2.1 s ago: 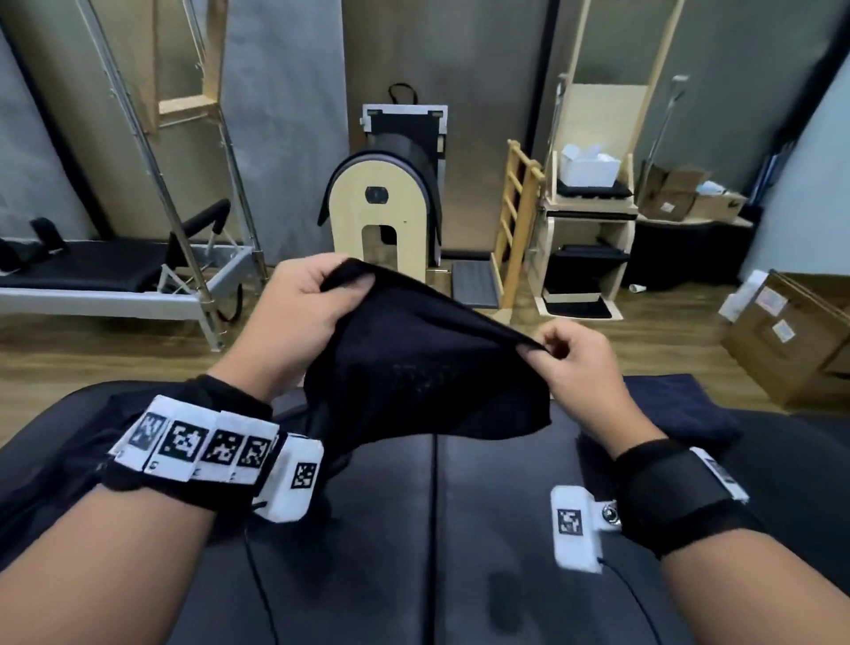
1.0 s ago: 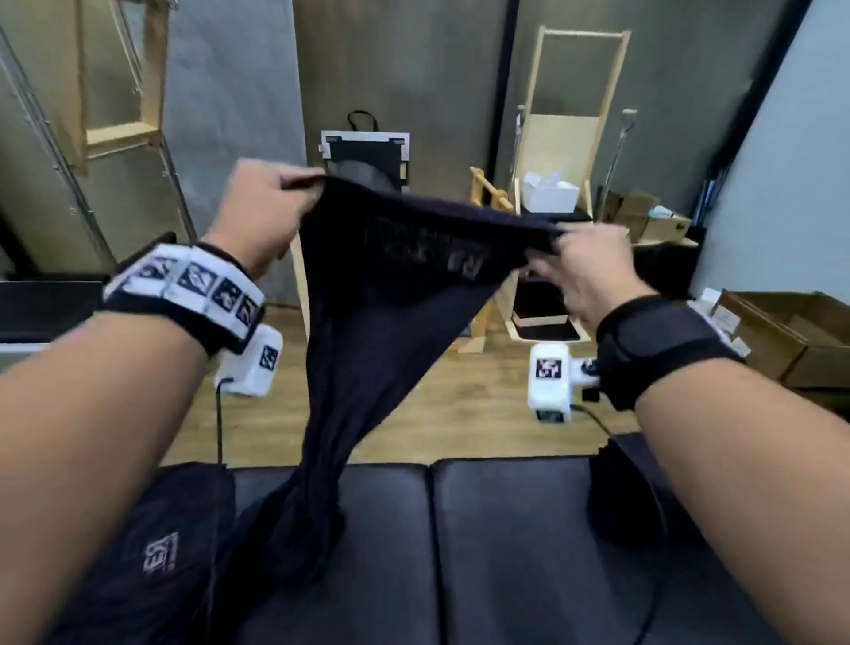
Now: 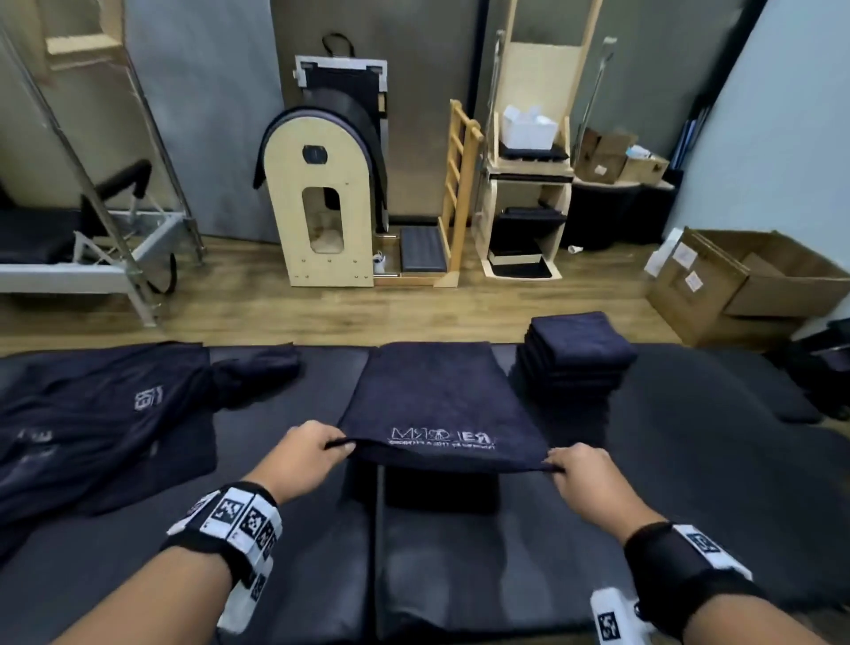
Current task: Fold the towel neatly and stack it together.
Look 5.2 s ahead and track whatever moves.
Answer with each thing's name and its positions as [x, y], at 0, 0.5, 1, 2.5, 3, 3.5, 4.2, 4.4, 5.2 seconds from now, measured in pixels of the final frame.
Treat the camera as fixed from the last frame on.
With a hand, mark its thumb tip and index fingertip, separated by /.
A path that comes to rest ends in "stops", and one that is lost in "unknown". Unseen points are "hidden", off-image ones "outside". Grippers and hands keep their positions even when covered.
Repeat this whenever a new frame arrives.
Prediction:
navy towel with white logo: [438, 406] [451, 485] [453, 462] [433, 404] [418, 276] [429, 420] [448, 474] [445, 460] [441, 472]
left hand: [351, 447]/[337, 464] [353, 550]/[339, 569] [360, 420]/[361, 431] [373, 346]/[371, 343] [351, 237]/[357, 232] [334, 483]/[339, 478] [357, 461]/[368, 452] [362, 430]/[367, 426] [382, 498]/[379, 468]
right hand: [560, 477]/[545, 479] [585, 585]/[606, 599] [556, 434]/[551, 436] [496, 344]/[491, 343] [527, 250]/[518, 245] [539, 483]/[516, 480] [546, 455]/[552, 446] [530, 427]/[539, 417] [501, 443]/[500, 433]

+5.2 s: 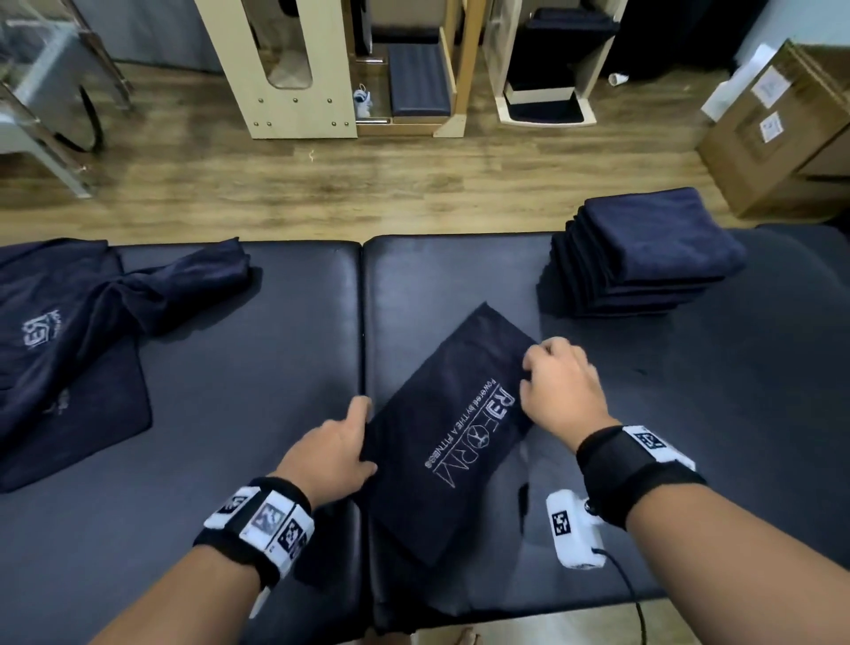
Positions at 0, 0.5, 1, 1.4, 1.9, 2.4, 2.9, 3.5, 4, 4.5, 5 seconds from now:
navy towel with white logo: [449, 428] [476, 467] [477, 459] [487, 420] [484, 386] [484, 389] [595, 389] [638, 378] [648, 371] stops
navy towel with white logo: [93, 317] [93, 317] [93, 317] [93, 317] [93, 317] [93, 317] [93, 317] [93, 317] [93, 317] outside [1, 373]
left hand: [372, 465]/[366, 424] [415, 585]/[418, 535] [378, 569]/[406, 557] [427, 425]/[440, 415] [467, 395]/[472, 364] [454, 384]/[463, 340] [581, 426]/[552, 355] [600, 400]/[579, 376] [352, 406]/[349, 411] [33, 434]/[49, 414] outside/[17, 403]
right hand: [531, 387]/[529, 372] [531, 596]/[506, 531] [533, 580]/[529, 581] [573, 445]/[568, 442] [518, 393]/[516, 373] [518, 400]/[529, 365] [649, 389]/[667, 384] [702, 396]/[686, 378] [475, 437]/[467, 443] [164, 407]/[187, 410] [66, 390]/[70, 381]

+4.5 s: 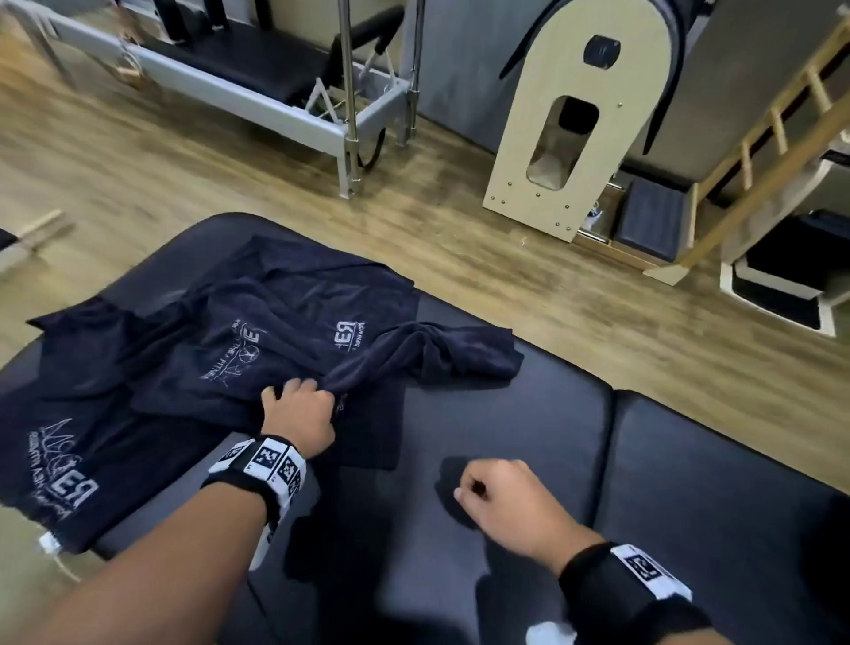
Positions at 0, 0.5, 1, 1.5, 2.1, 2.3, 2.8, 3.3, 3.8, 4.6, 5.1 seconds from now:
navy towel with white logo: [312, 359] [366, 388] [475, 427] [519, 474] [573, 542] [601, 576] outside [641, 529] outside outside outside
left hand: [323, 425]/[332, 410] [343, 441]/[368, 423] [409, 461]/[429, 462] [548, 528]/[559, 517] outside outside outside [675, 428]/[673, 449] outside outside outside
right hand: [458, 489]/[474, 503] [400, 431]/[411, 428] [529, 510]/[527, 475] [656, 534]/[635, 534] outside outside outside outside outside outside outside

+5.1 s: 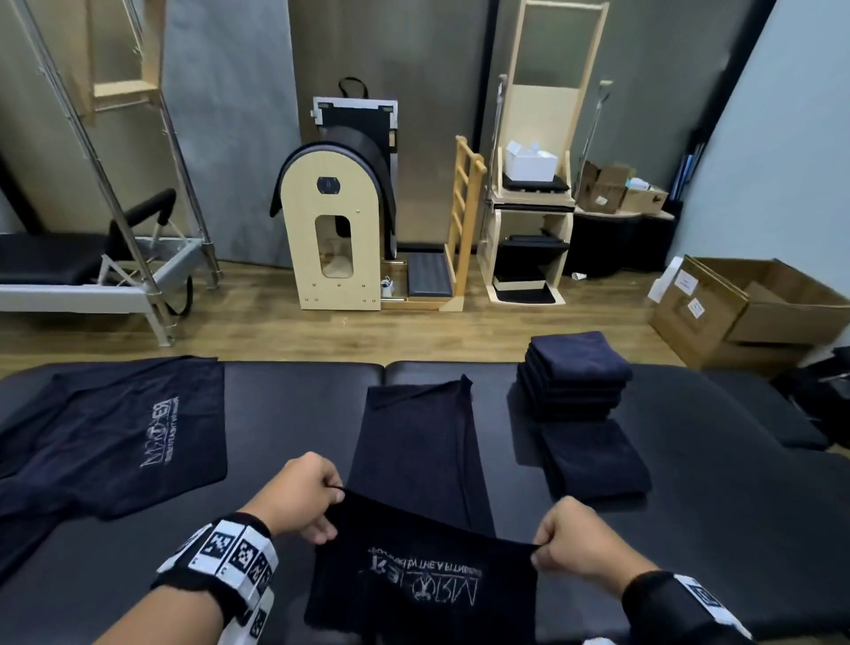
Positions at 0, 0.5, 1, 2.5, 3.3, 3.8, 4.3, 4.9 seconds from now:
navy towel with white logo: [422, 512] [437, 185] [438, 403] [420, 420] [427, 419] [428, 420] [427, 413] [411, 281]
left hand: [331, 494]/[331, 500] [300, 135]/[303, 84] [332, 415]/[335, 409] [354, 351]/[352, 358] [372, 366]/[367, 372] [380, 364]/[379, 358] [377, 358]/[363, 362] [337, 282]/[341, 277]
right hand: [547, 571]/[548, 572] [582, 109]/[576, 96] [556, 449]/[554, 443] [484, 354]/[485, 356] [473, 369]/[476, 363] [481, 375]/[485, 371] [492, 371]/[489, 371] [504, 283]/[495, 277]

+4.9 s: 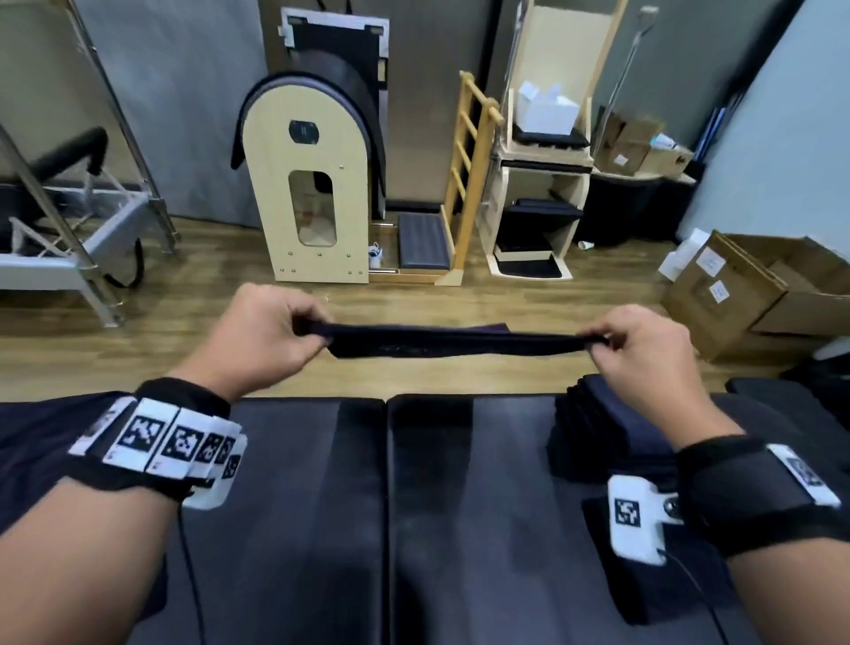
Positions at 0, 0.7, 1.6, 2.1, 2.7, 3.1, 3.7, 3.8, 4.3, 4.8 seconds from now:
navy towel with white logo: [445, 340] [460, 576] [463, 537] [456, 483] [446, 500] [457, 540] [486, 634] [486, 635] [489, 605] [482, 535]
left hand: [322, 341]/[329, 335] outside [355, 558]/[334, 567] [383, 447]/[380, 413] [383, 475]/[380, 466] [392, 565]/[376, 555] outside outside outside [444, 480]/[434, 463]
right hand: [591, 344]/[577, 334] outside [590, 592]/[593, 589] [539, 462]/[539, 445] [535, 509]/[530, 472] [508, 571]/[498, 537] outside outside outside [540, 500]/[545, 495]

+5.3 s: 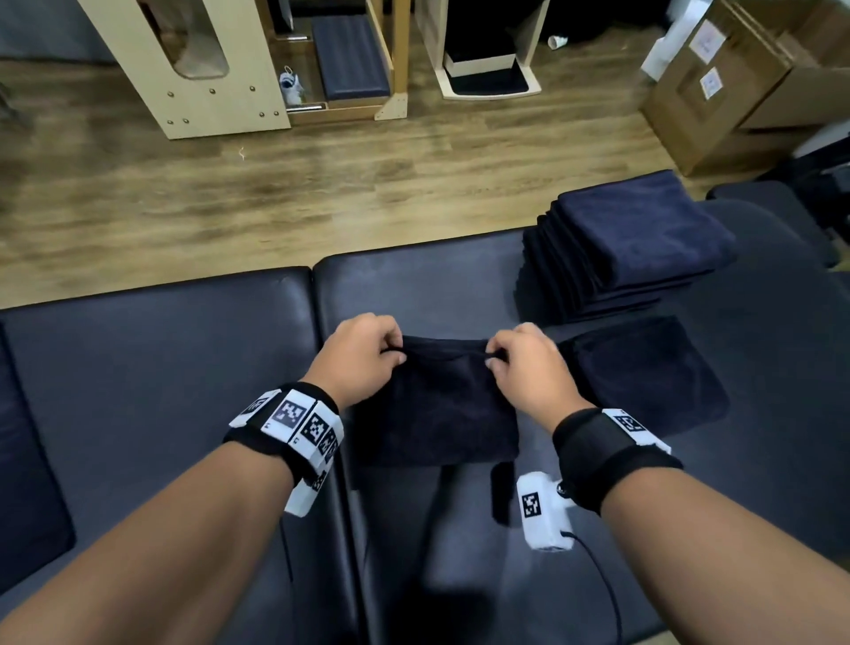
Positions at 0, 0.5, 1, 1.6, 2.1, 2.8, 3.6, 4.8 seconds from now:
navy towel with white logo: [440, 402] [439, 391] [435, 397] [611, 396] [678, 380] [691, 373] hidden hidden
navy towel with white logo: [27, 479] [27, 479] [27, 479] [27, 479] [27, 479] [27, 479] [27, 479] outside
left hand: [400, 356]/[395, 353] [418, 402]/[402, 343] [414, 409]/[398, 346] [589, 420]/[548, 349] [652, 395]/[643, 342] [592, 454]/[562, 438] outside outside
right hand: [493, 364]/[489, 358] [476, 392]/[484, 358] [475, 399]/[486, 377] [666, 380]/[646, 344] [697, 374]/[689, 348] [638, 415]/[624, 391] outside outside

